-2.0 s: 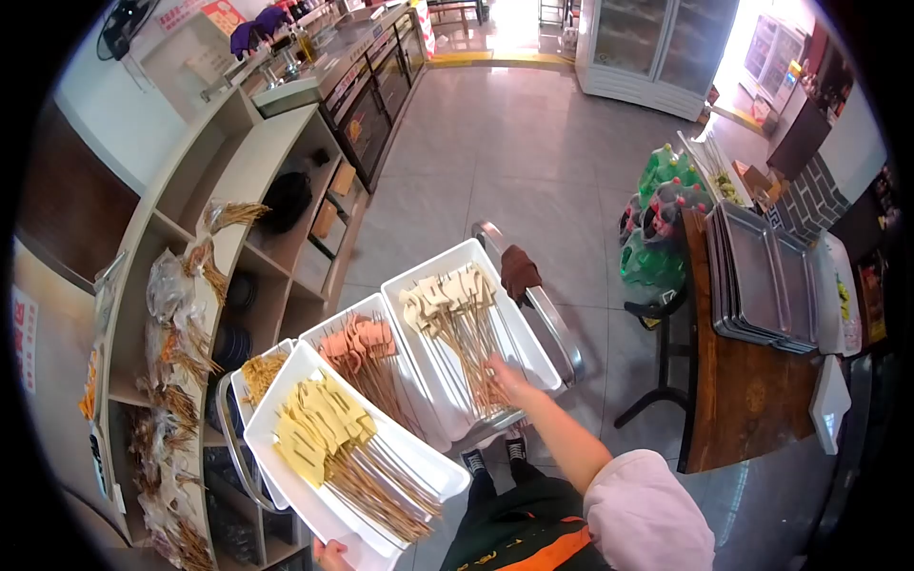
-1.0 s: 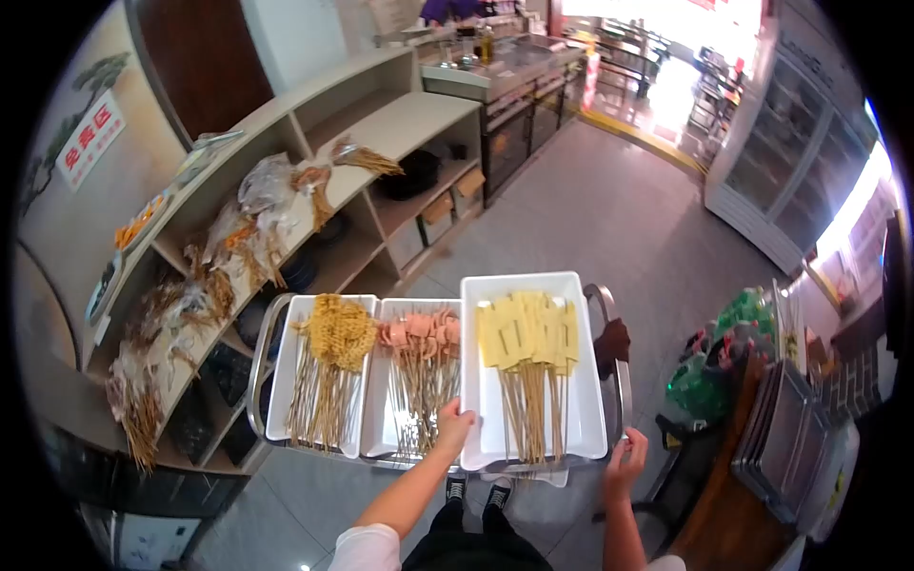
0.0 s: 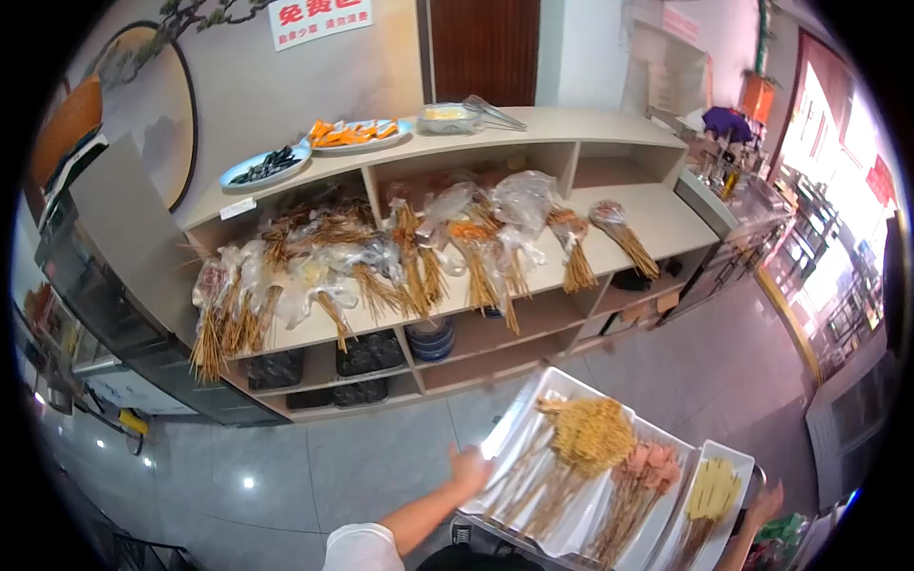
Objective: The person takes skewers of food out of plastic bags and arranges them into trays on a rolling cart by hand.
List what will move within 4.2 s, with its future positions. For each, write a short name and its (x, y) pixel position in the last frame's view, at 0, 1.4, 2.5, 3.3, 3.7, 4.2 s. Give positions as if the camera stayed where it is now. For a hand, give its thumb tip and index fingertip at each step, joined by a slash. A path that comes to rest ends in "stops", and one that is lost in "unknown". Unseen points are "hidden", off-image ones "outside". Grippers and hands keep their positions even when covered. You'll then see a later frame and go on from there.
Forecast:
bagged bunch of red meat skewers: (211, 293) (211, 293) (209, 287) (193, 307) (204, 291) (208, 291)
left hand: (495, 461)/(482, 448) (272, 242)/(264, 225) (209, 312)/(198, 304) (187, 336)/(183, 332) (195, 318)/(190, 312) (206, 313)/(202, 310)
right hand: (764, 488)/(775, 480) (348, 224)/(341, 217) (224, 257)/(236, 240) (204, 265)/(205, 262) (243, 245)/(241, 237) (257, 253)/(261, 253)

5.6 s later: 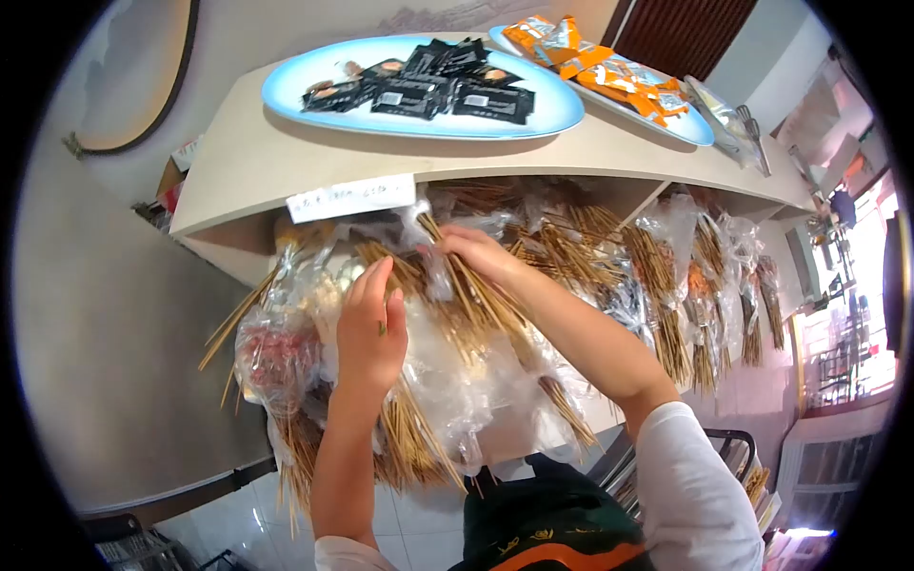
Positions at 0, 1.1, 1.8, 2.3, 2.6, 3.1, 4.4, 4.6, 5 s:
bunch of pink ham skewers: (450, 264) (746, 346) (765, 396) (787, 421) (789, 424) (787, 416) (796, 389) (800, 420) (781, 504)
clear plastic bag: (426, 250) (701, 323) (740, 358) (768, 380) (767, 398) (784, 399) (729, 240) (734, 247) (734, 247)
left hand: (399, 292)/(389, 264) (767, 349)/(770, 328) (763, 402)/(761, 401) (787, 410)/(800, 406) (770, 421)/(783, 410) (807, 392)/(813, 386) (723, 200)/(720, 201) (755, 221)/(745, 207) (763, 521)/(754, 521)
right hand: (437, 250)/(425, 241) (743, 394)/(736, 379) (735, 449)/(754, 426) (756, 464)/(772, 442) (765, 462)/(776, 448) (765, 459)/(778, 443) (789, 433)/(786, 419) (787, 454)/(787, 443) (757, 528)/(763, 523)

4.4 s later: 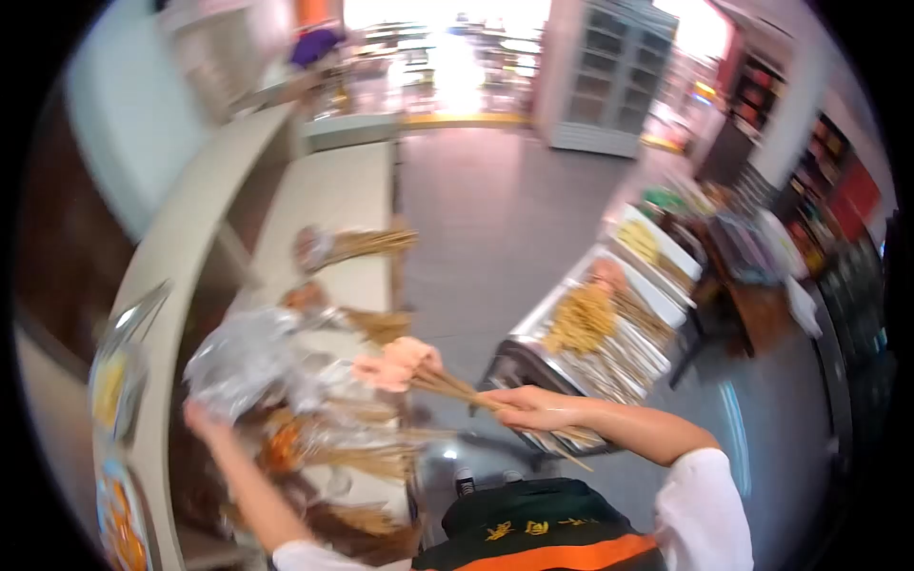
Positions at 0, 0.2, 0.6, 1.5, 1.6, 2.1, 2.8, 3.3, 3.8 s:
bunch of pink ham skewers: (428, 377) (519, 343) (676, 304) (675, 259) (664, 253) (649, 264) stops
left hand: (189, 398)/(195, 390) (198, 384)/(188, 387) (647, 373)/(640, 369) (660, 301)/(659, 304) (649, 295)/(650, 297) (640, 301)/(629, 299) (623, 306)/(624, 310) (622, 298)/(619, 300) (612, 302)/(612, 302)
right hand: (500, 417)/(478, 398) (543, 404)/(527, 379) (653, 376)/(652, 352) (660, 293)/(660, 296) (654, 284)/(654, 286) (627, 266)/(627, 265) (626, 295)/(625, 294) (627, 288)/(628, 284) (627, 284)/(626, 281)

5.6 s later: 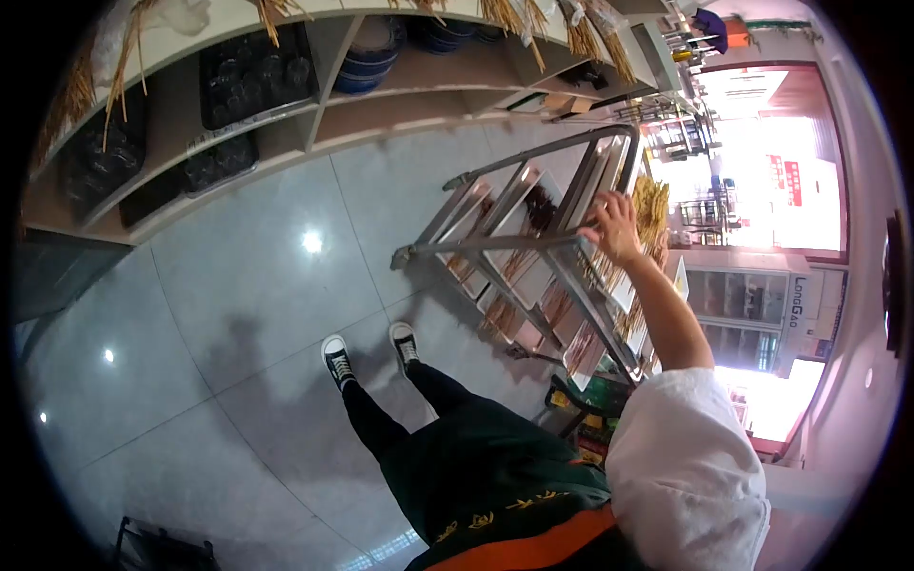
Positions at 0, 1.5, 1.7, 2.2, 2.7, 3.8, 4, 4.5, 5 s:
right hand: (582, 225)/(594, 206) outside outside outside outside outside/(320, 6) outside outside outside

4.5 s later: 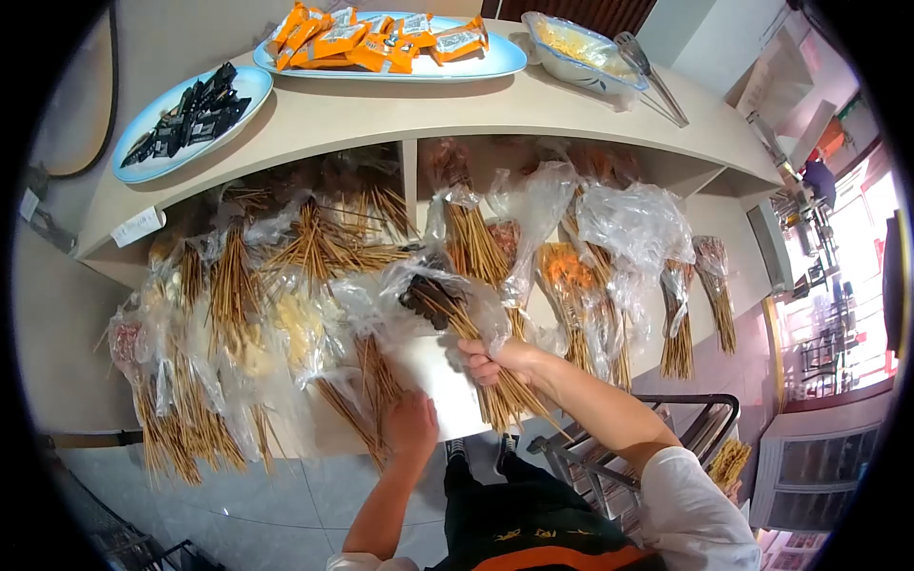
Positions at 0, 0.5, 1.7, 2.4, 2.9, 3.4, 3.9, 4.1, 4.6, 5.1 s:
bunch of dark wood ear mushroom skewers: (450, 314) (467, 341) (494, 384) (523, 415) (636, 418) (666, 534) (590, 561) (596, 555) (630, 544) (650, 498)
clear plastic bag: (440, 293) (452, 331) (458, 385) (411, 366) (413, 386) (389, 361) stops
left hand: (431, 403)/(426, 399) (374, 318)/(370, 307) (456, 334)/(453, 332) (350, 286)/(349, 281) (378, 293)/(372, 281) (520, 447)/(515, 419) (543, 563)/(550, 552) (519, 565)/(522, 557) (518, 568)/(519, 564) (507, 561)/(508, 558)
right hand: (459, 348)/(478, 359) (536, 402)/(530, 391) (568, 429)/(564, 411) (610, 446)/(606, 426) (656, 505)/(664, 485) outside/(654, 566) outside outside (614, 569)/(611, 569) (636, 513)/(633, 518)

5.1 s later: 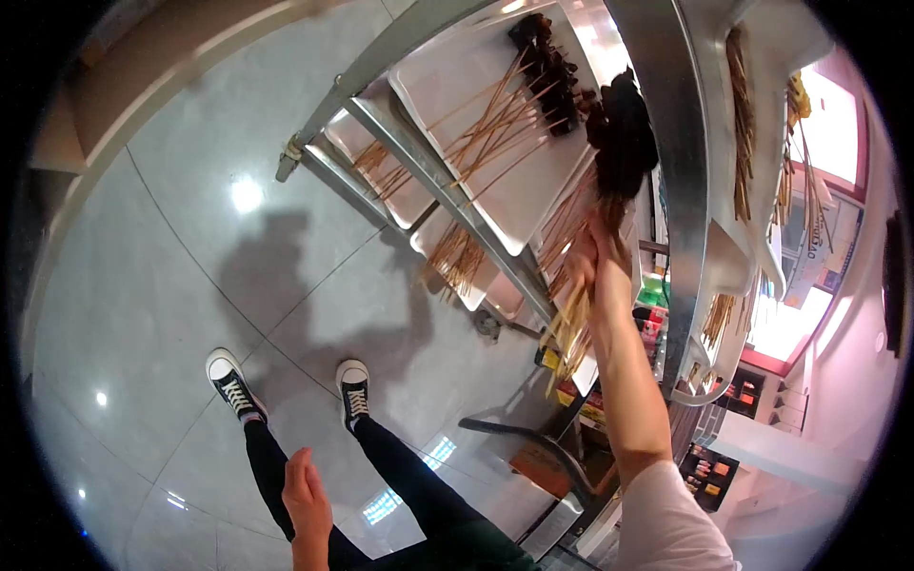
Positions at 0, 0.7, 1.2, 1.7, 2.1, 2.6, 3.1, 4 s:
bunch of dark wood ear mushroom skewers: (617, 164) (541, 114) (546, 98) (546, 98) (546, 98) (546, 98) hidden hidden
left hand: (309, 468)/(308, 455) (374, 357)/(362, 327) (426, 179)/(411, 187) (395, 195)/(366, 192) (282, 395)/(254, 373) (193, 501)/(172, 488) unknown
right hand: (596, 220)/(589, 238) (526, 128)/(540, 136) (569, 161)/(567, 170) (520, 125)/(542, 138) (477, 144)/(516, 130) (440, 198)/(426, 196) unknown

